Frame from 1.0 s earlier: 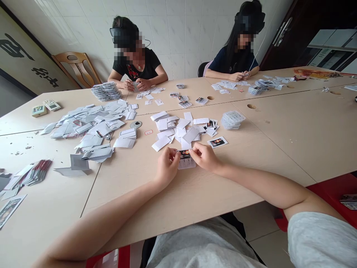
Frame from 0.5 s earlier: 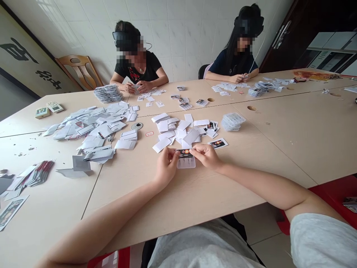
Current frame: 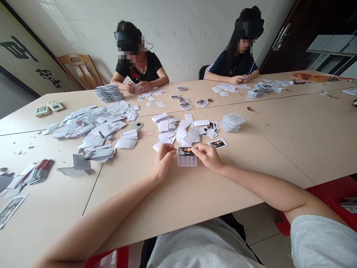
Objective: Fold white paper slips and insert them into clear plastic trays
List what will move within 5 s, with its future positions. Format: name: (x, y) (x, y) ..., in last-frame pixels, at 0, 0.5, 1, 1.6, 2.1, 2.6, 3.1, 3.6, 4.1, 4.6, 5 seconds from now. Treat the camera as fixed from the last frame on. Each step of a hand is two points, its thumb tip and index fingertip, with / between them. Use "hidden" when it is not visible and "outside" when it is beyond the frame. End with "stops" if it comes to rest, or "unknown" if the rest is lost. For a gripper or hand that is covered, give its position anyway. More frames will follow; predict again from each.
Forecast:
clear plastic tray with printed label: (187, 157) (186, 160) (186, 157) (187, 157) (187, 160) (186, 112) stops
clear plastic tray: hidden hidden hidden hidden hidden hidden (234, 119) (233, 119) (219, 125) (190, 172) (193, 175)
left hand: (176, 152)/(174, 151) (178, 148)/(181, 156) (183, 151)/(186, 155) (184, 154)/(185, 158) (183, 154)/(187, 158) (176, 147)/(177, 148) (180, 153)/(180, 153) (180, 153)/(180, 154) (181, 154)/(181, 153) (190, 174)/(192, 161) (190, 174)/(196, 168)
right hand: (193, 149)/(204, 157) (192, 152)/(204, 159) (193, 147)/(199, 154) (190, 148)/(188, 159) (191, 151)/(193, 156) (194, 143)/(190, 138) (204, 135)/(201, 135) (227, 123)/(239, 112) (213, 127)/(218, 120) (220, 147)/(216, 137) (220, 151)/(220, 144)

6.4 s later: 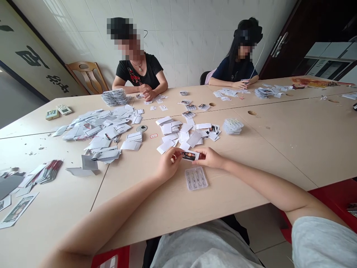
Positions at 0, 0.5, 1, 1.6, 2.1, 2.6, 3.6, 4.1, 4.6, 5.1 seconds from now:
black printed label: (190, 156) (189, 156) (188, 156) (187, 158) (187, 162) (188, 162) (180, 164) (180, 165) (179, 162) (181, 162)
white backing paper slip: hidden hidden hidden hidden (191, 159) (190, 156) (191, 157) (190, 157) (187, 151) (188, 155)
left hand: (183, 156)/(183, 153) (184, 158)/(181, 158) (183, 160)/(185, 156) (188, 161)/(185, 161) (187, 161)/(185, 163) (186, 162)/(185, 163) (184, 164)/(185, 166) (185, 165)/(184, 168) (184, 162)/(183, 163) (187, 162)/(186, 158)
right hand: (192, 165)/(188, 157) (194, 156)/(195, 157) (194, 158)/(197, 160) (194, 160)/(197, 164) (194, 159)/(198, 164) (194, 157)/(197, 162) (193, 156)/(198, 160) (193, 156)/(198, 160) (193, 158)/(195, 162) (193, 159)/(193, 162)

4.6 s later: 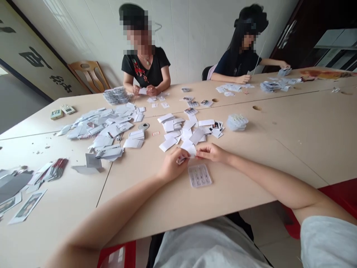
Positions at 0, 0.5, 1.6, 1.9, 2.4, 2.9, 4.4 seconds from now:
right hand: (196, 155)/(198, 160) (196, 157)/(196, 159) (196, 156)/(199, 160) (197, 155)/(199, 160) (197, 154)/(199, 158) (198, 153)/(199, 156) (200, 146)/(203, 150)

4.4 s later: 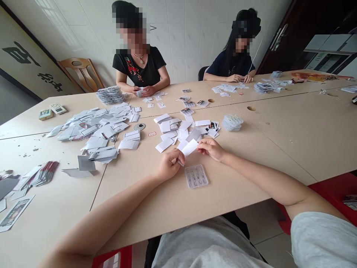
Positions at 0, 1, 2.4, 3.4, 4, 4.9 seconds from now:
clear plastic tray: (196, 176) (196, 176) (196, 176) (197, 177) (186, 155) (187, 157)
black printed label: (181, 161) (181, 158) (188, 152) (195, 141) (194, 148) (187, 150)
white backing paper slip: (190, 147) (204, 122) stops
left hand: (178, 161)/(184, 166) (179, 161)/(189, 158) (185, 154)/(183, 155) (194, 172)/(187, 157) (184, 165)/(183, 145) (180, 152)/(180, 154)
right hand: (197, 146)/(200, 150) (205, 133)/(203, 133) (192, 149)/(196, 152) (198, 141)/(200, 147) (194, 147)/(193, 148) (192, 150)/(194, 154)

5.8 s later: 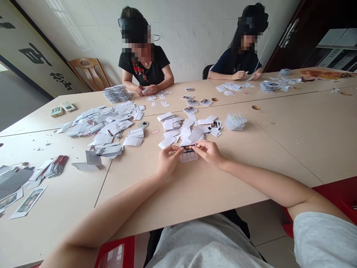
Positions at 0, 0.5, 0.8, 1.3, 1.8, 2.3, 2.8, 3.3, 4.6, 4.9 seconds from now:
left hand: (184, 148)/(180, 152) (185, 149)/(181, 153) (184, 149)/(181, 153) (184, 150)/(181, 153) (184, 150)/(182, 153) (184, 150)/(181, 154) (184, 150)/(181, 153) (183, 149)/(179, 152) (190, 150)/(188, 155) (189, 149)/(187, 156)
right hand: (194, 148)/(198, 154) (194, 147)/(201, 153) (195, 147)/(201, 153) (195, 147)/(202, 153) (195, 147)/(203, 153) (195, 147)/(203, 153) (195, 147)/(203, 153) (194, 147)/(206, 153) (198, 144)/(206, 152) (194, 146)/(191, 153)

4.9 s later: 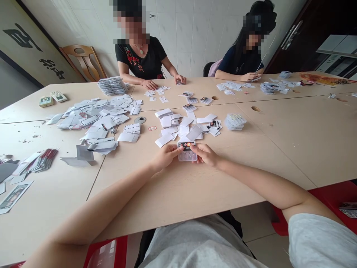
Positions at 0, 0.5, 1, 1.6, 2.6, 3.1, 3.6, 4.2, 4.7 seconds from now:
clear plastic tray with printed label: (189, 108) (189, 108) (189, 108) (189, 108) (192, 97) (194, 92) stops
clear plastic tray: (187, 153) (187, 153) (187, 152) (186, 116) (188, 102) (190, 99) stops
black printed label: (187, 146) (187, 145) (187, 145) (185, 115) (188, 101) (190, 98) stops
clear plastic tray: (235, 120) (235, 120) (235, 120) (235, 120) (235, 120) (235, 120) (219, 117) (187, 159) (188, 161)
left hand: (187, 148)/(184, 155) (186, 148)/(180, 157) (187, 149)/(182, 153) (179, 144)/(178, 142) (185, 158)/(187, 158) (185, 159)/(187, 158) (183, 156)/(185, 151) (187, 163)/(190, 156) (191, 164)/(192, 156)
right hand: (191, 145)/(188, 152) (188, 151)/(186, 150) (189, 148)/(189, 153) (197, 139)/(193, 131) (187, 116)/(188, 113) (220, 114)/(226, 106) (215, 123)/(217, 111) (216, 129)/(212, 124) (216, 117)/(215, 116)

